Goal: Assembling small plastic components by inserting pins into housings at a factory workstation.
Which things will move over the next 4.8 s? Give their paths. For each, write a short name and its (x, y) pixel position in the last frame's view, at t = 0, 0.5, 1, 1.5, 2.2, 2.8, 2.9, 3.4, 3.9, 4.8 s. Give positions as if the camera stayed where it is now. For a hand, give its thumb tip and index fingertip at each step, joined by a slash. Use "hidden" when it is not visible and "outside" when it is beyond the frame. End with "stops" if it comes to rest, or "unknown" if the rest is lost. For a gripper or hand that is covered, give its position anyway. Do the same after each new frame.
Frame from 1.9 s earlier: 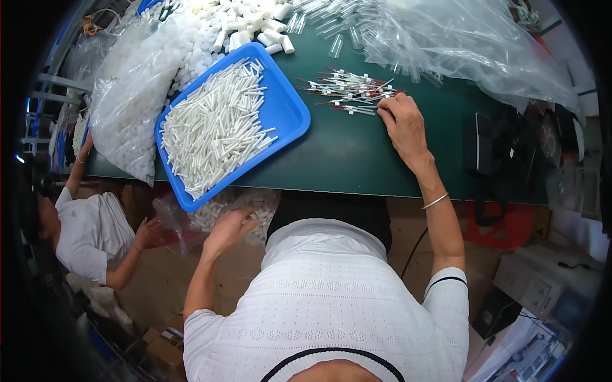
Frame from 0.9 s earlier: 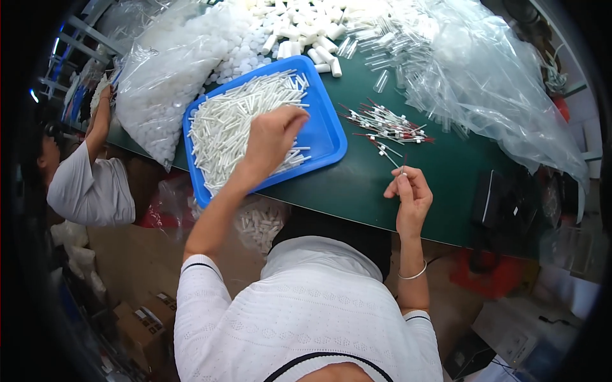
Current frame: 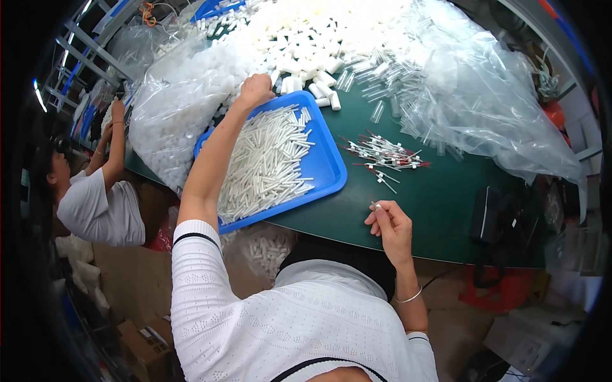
red-wired pin with white plug: (377, 206) (362, 204) (358, 216) (352, 216) (364, 200) (376, 186) (375, 187) (357, 200) (386, 193) (377, 209)
round translucent cap: hidden (324, 163) (340, 198) (346, 213) (352, 217) (385, 184) (383, 186) (360, 200) (391, 193) (381, 206)
thin white sleeve: hidden hidden hidden hidden hidden (348, 185) (348, 187) (352, 200) (371, 190) (363, 212)
left hand: (271, 96)/(267, 93) (313, 158)/(321, 148) (332, 196)/(342, 186) (341, 218)/(346, 205) (306, 131)/(303, 129) (344, 190)/(348, 184) (343, 192)/(347, 186) (349, 203)/(355, 190) (325, 92)/(333, 84) (348, 205)/(355, 198)
right hand: (378, 208)/(371, 208) (363, 208)/(363, 211) (360, 219)/(363, 223) (349, 218)/(352, 216) (355, 220)/(351, 209) (388, 189)/(384, 170) (386, 191)/(383, 173) (360, 199)/(358, 199) (389, 199)/(391, 181) (385, 208)/(376, 197)

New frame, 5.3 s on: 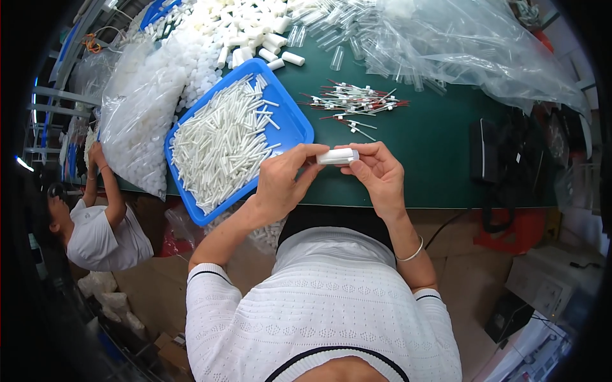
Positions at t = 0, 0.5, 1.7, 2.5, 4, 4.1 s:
round translucent cap: (355, 155) hidden (343, 192) (345, 209) hidden hidden
white foam cylinder: (335, 155) (357, 143) (334, 193) (338, 210) hidden hidden
clear plastic tube: (337, 58) (335, 61) (331, 195) (336, 212) hidden hidden
left hand: (320, 165)/(323, 150) (343, 65)/(329, 64) (333, 191)/(334, 197) (342, 216)/(340, 204) (251, 242)/(248, 235) (247, 228)/(246, 225)
right hand: (353, 162)/(350, 149) (361, 153)/(362, 137) (347, 199)/(345, 187) (350, 213)/(344, 203) (360, 135)/(360, 127) (360, 133)/(361, 126)

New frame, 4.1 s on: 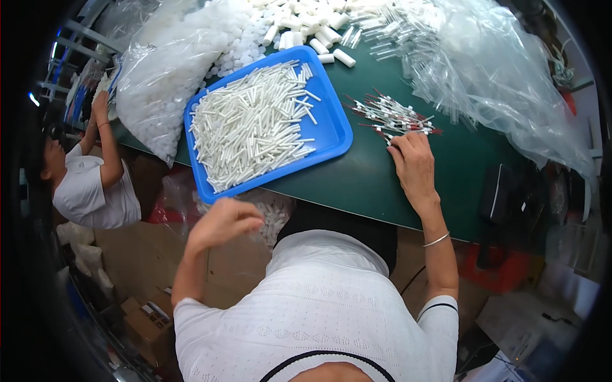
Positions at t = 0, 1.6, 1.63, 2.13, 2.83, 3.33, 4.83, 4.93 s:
red-wired pin with white plug: (389, 142) (377, 189) (377, 189) (369, 182) (375, 185) (379, 187) (411, 158) (409, 155)
round translucent cap: hidden (353, 165) (353, 165) (357, 175) (360, 189) (384, 179) (413, 157) (411, 153)
left hand: (256, 215)/(255, 211) (344, 155)/(355, 152) (344, 155)/(356, 152) (349, 172)/(357, 164) (352, 193)/(359, 180) (328, 134)/(330, 129) (358, 78)/(367, 69) (343, 58)/(351, 52)
right hand: (393, 149)/(396, 142) (374, 192)/(379, 197) (374, 192)/(379, 196) (364, 186)/(369, 187) (360, 192)/(350, 183) (381, 188)/(378, 170) (405, 164)/(411, 149) (408, 161)/(412, 145)

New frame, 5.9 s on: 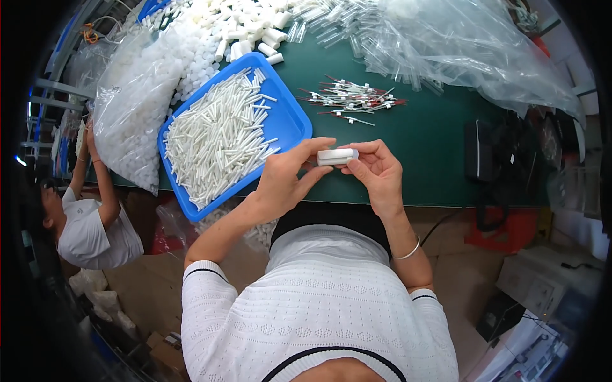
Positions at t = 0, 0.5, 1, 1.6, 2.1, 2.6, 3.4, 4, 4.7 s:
red-wired pin with white plug: (351, 119) (351, 119) (351, 119) (351, 119) (351, 119) (351, 119) (351, 119) (352, 121) (371, 148)
round translucent cap: (355, 155) (360, 149) (359, 157) (357, 167) (341, 186) (341, 194) (337, 179) hidden hidden
white foam cylinder: (335, 155) (339, 141) (372, 130) (339, 171) (333, 189) (333, 197) (334, 201) hidden hidden
clear plastic tube: hidden hidden (326, 120) (335, 170) (330, 187) (330, 195) (333, 199) hidden hidden
left hand: (325, 164)/(330, 146) (306, 39)/(299, 40) (319, 124)/(318, 109) (328, 184)/(333, 172) (333, 189)/(328, 185) (334, 201)/(331, 189) (320, 177)/(339, 209) (238, 240)/(233, 234) (213, 64)/(209, 58)
right hand: (351, 161)/(350, 146) (346, 155)/(347, 140) (372, 142)/(370, 125) (355, 186)/(360, 162) (343, 192)/(349, 186) (343, 200)/(338, 185) (332, 216)/(342, 176) (357, 127)/(355, 118) (374, 149)/(368, 146)

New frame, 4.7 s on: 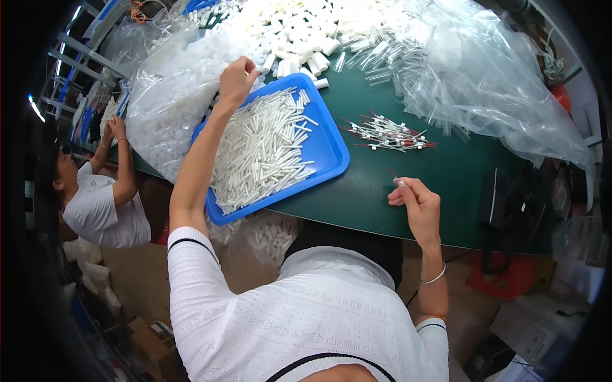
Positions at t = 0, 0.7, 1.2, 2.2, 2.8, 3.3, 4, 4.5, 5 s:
red-wired pin with white plug: (401, 183) (373, 208) (372, 210) hidden (380, 182) (362, 189) (389, 183) (388, 184) (378, 196)
round translucent cap: hidden (350, 189) (353, 197) (359, 205) (388, 180) (368, 188) (394, 183) (391, 183) (383, 195)
thin white sleeve: hidden hidden hidden hidden (351, 184) (353, 187) (375, 176) (374, 172) (363, 191)
left hand: (262, 74)/(258, 67) (343, 185)/(353, 178) (347, 196)/(354, 187) (309, 123)/(314, 120) (346, 191)/(351, 183) (344, 190)/(347, 183) (322, 80)/(322, 75) (354, 189)/(355, 175) (347, 182)/(349, 176)
right hand: (402, 185)/(397, 180) (374, 210)/(379, 215) (371, 213)/(375, 216) (359, 206)/(349, 201) (397, 182)/(386, 170) (371, 188)/(369, 184) (392, 191)/(393, 172) (396, 186)/(388, 173) (385, 196)/(379, 185)

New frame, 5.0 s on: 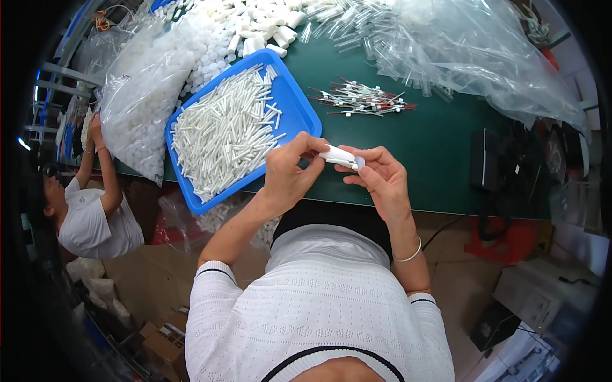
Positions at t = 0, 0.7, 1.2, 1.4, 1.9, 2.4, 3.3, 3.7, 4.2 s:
round translucent cap: (360, 163) (355, 147) hidden hidden hidden (348, 185) (344, 191) (339, 179) (343, 180)
white foam cylinder: (338, 155) (336, 146) (345, 150) (359, 149) (348, 167) (338, 184) (328, 193) (330, 194) (340, 198)
clear plastic tube: hidden hidden hidden hidden (331, 167) (336, 184) (327, 193) (330, 194) (340, 199)
left hand: (320, 154)/(321, 147) (326, 155)/(324, 133) (307, 33)/(299, 32) (309, 33)/(298, 29) (336, 176)/(344, 159) (338, 179)/(337, 186) (338, 202)/(331, 189) (326, 174)/(339, 204) (330, 177)/(349, 202)
right hand: (362, 164)/(355, 154) (349, 157)/(351, 140) (349, 157)/(348, 142) (363, 156)/(360, 141) (358, 175)/(355, 160) (350, 188)/(349, 179) (344, 198)/(341, 182) (337, 193)/(341, 181) (339, 209)/(348, 179)

